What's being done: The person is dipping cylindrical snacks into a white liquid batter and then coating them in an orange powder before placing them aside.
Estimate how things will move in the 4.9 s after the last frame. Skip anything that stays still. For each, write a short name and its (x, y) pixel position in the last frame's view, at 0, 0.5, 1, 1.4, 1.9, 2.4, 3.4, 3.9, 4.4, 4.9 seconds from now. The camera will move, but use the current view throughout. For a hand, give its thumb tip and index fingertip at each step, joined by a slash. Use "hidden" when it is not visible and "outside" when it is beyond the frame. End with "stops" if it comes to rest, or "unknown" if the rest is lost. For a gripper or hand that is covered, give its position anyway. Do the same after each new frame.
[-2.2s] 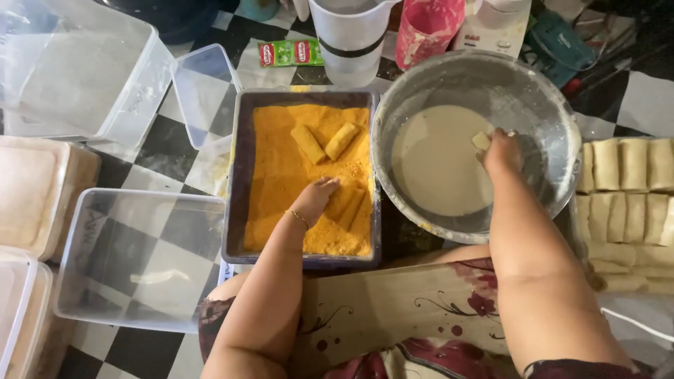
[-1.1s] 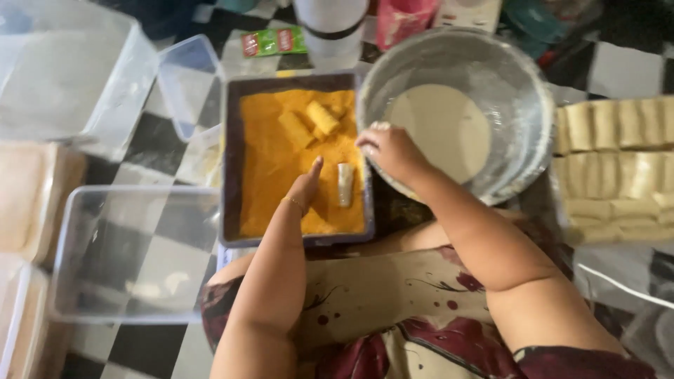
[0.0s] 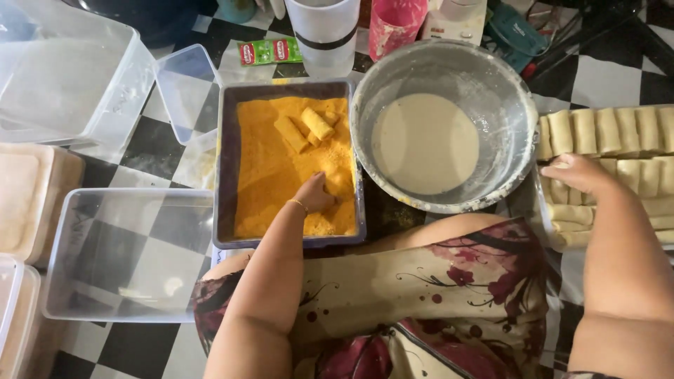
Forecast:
cylindrical snack roll: (333, 189) (302, 164) (251, 145) stops
cylindrical snack roll: hidden hidden (562, 186) (641, 158) (436, 157) (427, 127) (416, 132) (410, 124) (328, 188) (328, 188)
left hand: (337, 203)/(328, 186) (303, 164)/(297, 159) (254, 160)/(264, 161) (210, 160)/(212, 150) (279, 183)/(267, 187) (283, 178)/(273, 181) (344, 208)/(334, 188) (328, 213)/(301, 199) (314, 173)/(309, 190) (315, 168)/(303, 174)
right hand: (545, 174)/(555, 167) (547, 179)/(549, 185) (558, 202)/(559, 187) (646, 165)/(659, 148) (432, 163)/(432, 142) (406, 142)/(413, 144) (398, 133)/(404, 122) (391, 141)/(408, 104) (361, 148)/(354, 144) (429, 129)/(438, 125)

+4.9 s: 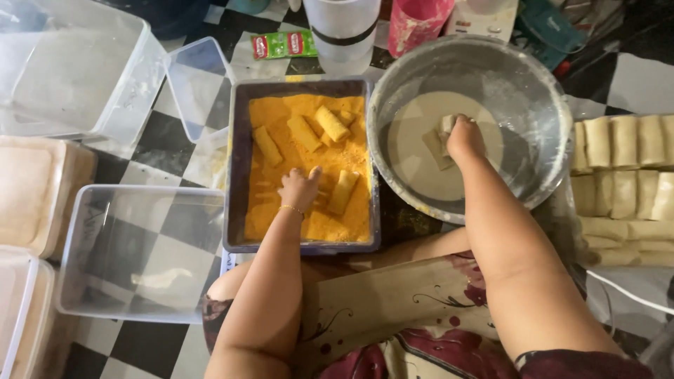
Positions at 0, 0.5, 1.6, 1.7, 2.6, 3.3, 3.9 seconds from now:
cylindrical snack roll: (341, 193) (342, 185) (272, 142) stops
cylindrical snack roll: hidden (421, 145) (349, 205) (350, 203) (341, 195) (292, 118) (301, 122)
cylindrical snack roll: hidden hidden (436, 152) (436, 152) (430, 152) (440, 134) (346, 196)
left hand: (328, 171)/(315, 176) (346, 202)/(338, 183) (335, 201)/(323, 197) (338, 180)/(327, 189) (345, 193)/(335, 178) (308, 157)/(296, 156) (330, 171)/(324, 186)
right hand: (446, 131)/(455, 127) (420, 165)/(426, 161) (356, 203)/(345, 192) (355, 188)/(350, 184) (435, 159)/(439, 148) (425, 120)/(434, 115) (364, 168)/(362, 164)

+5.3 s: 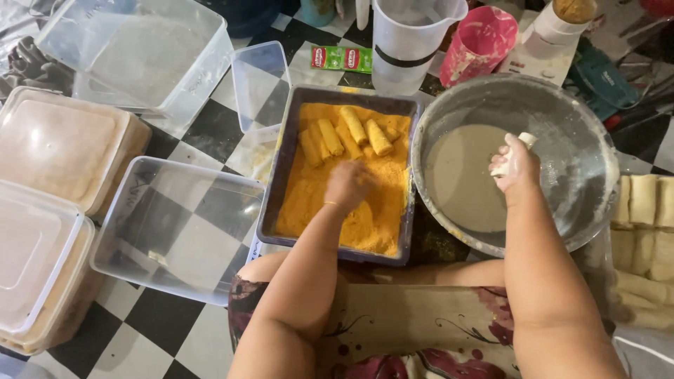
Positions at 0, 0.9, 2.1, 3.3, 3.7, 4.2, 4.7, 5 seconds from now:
cylindrical snack roll: (361, 179) (332, 130) stops
cylindrical snack roll: (513, 155) (365, 185) (346, 122) stops
cylindrical snack roll: hidden (505, 158) (449, 166) (393, 200) (366, 181) (383, 180) (376, 205) (362, 175)
cylindrical snack roll: hidden hidden hidden hidden (640, 174) outside (500, 173) (496, 166)
left hand: (373, 188)/(361, 178) (376, 199)/(366, 190) (345, 140)/(329, 129) (377, 186)/(361, 192) (373, 193)/(355, 178) (379, 185)/(368, 181) (387, 204)/(374, 196) (369, 180)/(354, 173)
right hand: (505, 135)/(514, 137) (511, 147)/(515, 142) (449, 169)/(446, 159) (400, 184)/(393, 184) (644, 164)/(658, 154) (662, 165)/outside (509, 164)/(504, 168) (497, 156)/(496, 152)

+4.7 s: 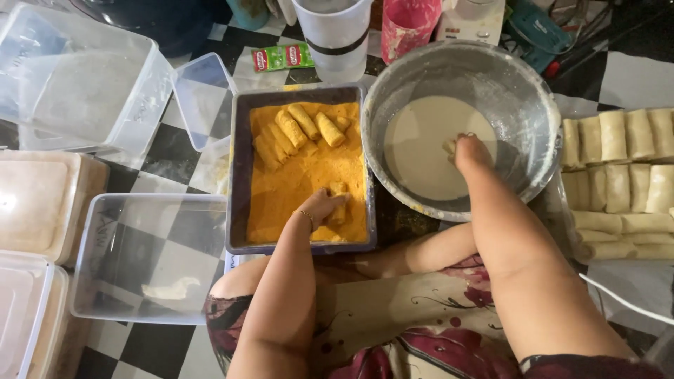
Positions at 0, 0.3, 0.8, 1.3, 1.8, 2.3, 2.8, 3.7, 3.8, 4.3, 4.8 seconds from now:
cylindrical snack roll: (337, 203) (318, 176) (260, 142) stops
cylindrical snack roll: (455, 149) (447, 143) (462, 131) (362, 184) (331, 189) (337, 187) (335, 184) (290, 162) (289, 162) (292, 166) (286, 174)
cylindrical snack roll: hidden hidden hidden hidden hidden hidden hidden (584, 139) (582, 139) (556, 112) (457, 152)
left hand: (349, 200)/(337, 195) (326, 180)/(312, 177) (356, 205)/(341, 190) (329, 173)/(334, 189) (322, 173)/(310, 181) (346, 199)/(331, 189) (341, 198)/(332, 181) (293, 163)/(284, 156) (292, 163)/(284, 156) (292, 156)/(285, 152) (330, 185)/(326, 167)
right hand: (458, 139)/(456, 143) (443, 134)/(442, 130) (456, 108)/(456, 111) (361, 177)/(361, 174) (573, 124)/(578, 135) (563, 125)/(568, 126) (573, 136)/(563, 125) (564, 147)/(566, 147) (563, 152)/(574, 148) (556, 104)/(573, 98) (460, 145)/(461, 148)

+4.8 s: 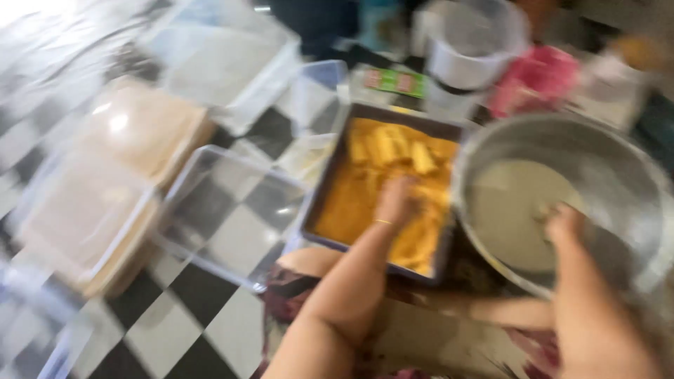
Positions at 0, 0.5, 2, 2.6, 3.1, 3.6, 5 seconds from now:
cylindrical snack roll: (548, 214) (552, 193) (410, 207) (396, 204) (404, 196) (405, 186) (379, 158)
cylindrical snack roll: hidden hidden hidden hidden (546, 188) (525, 202) (404, 202)
left hand: (411, 200)/(414, 181) (397, 220)/(382, 217) (420, 218)/(404, 209) (405, 221)/(395, 214) (416, 196)/(409, 197) (412, 203)/(398, 191) (418, 213)/(405, 210)
right hand: (555, 208)/(553, 211) (542, 184)/(542, 181) unknown

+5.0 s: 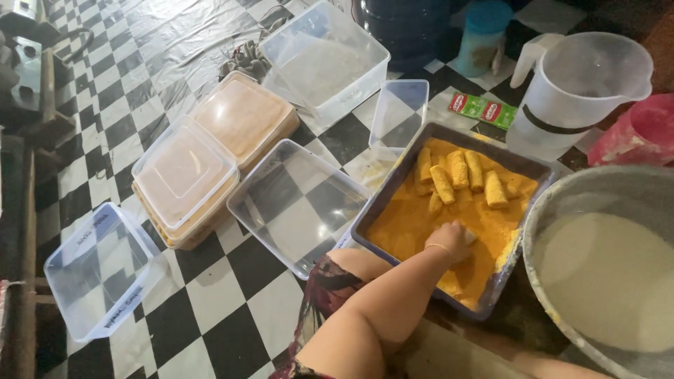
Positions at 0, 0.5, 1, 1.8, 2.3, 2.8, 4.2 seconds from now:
cylindrical snack roll: (465, 238) (456, 231) (465, 254) (481, 182) (499, 183) stops
cylindrical snack roll: hidden hidden outside (647, 273) (632, 255) (486, 257) (520, 209)
left hand: (476, 251)/(463, 245) (466, 226)/(452, 227) (479, 262)/(463, 259) (480, 227)/(482, 205) (468, 276)/(455, 266) (497, 278)/(485, 256) (497, 215)/(501, 195)

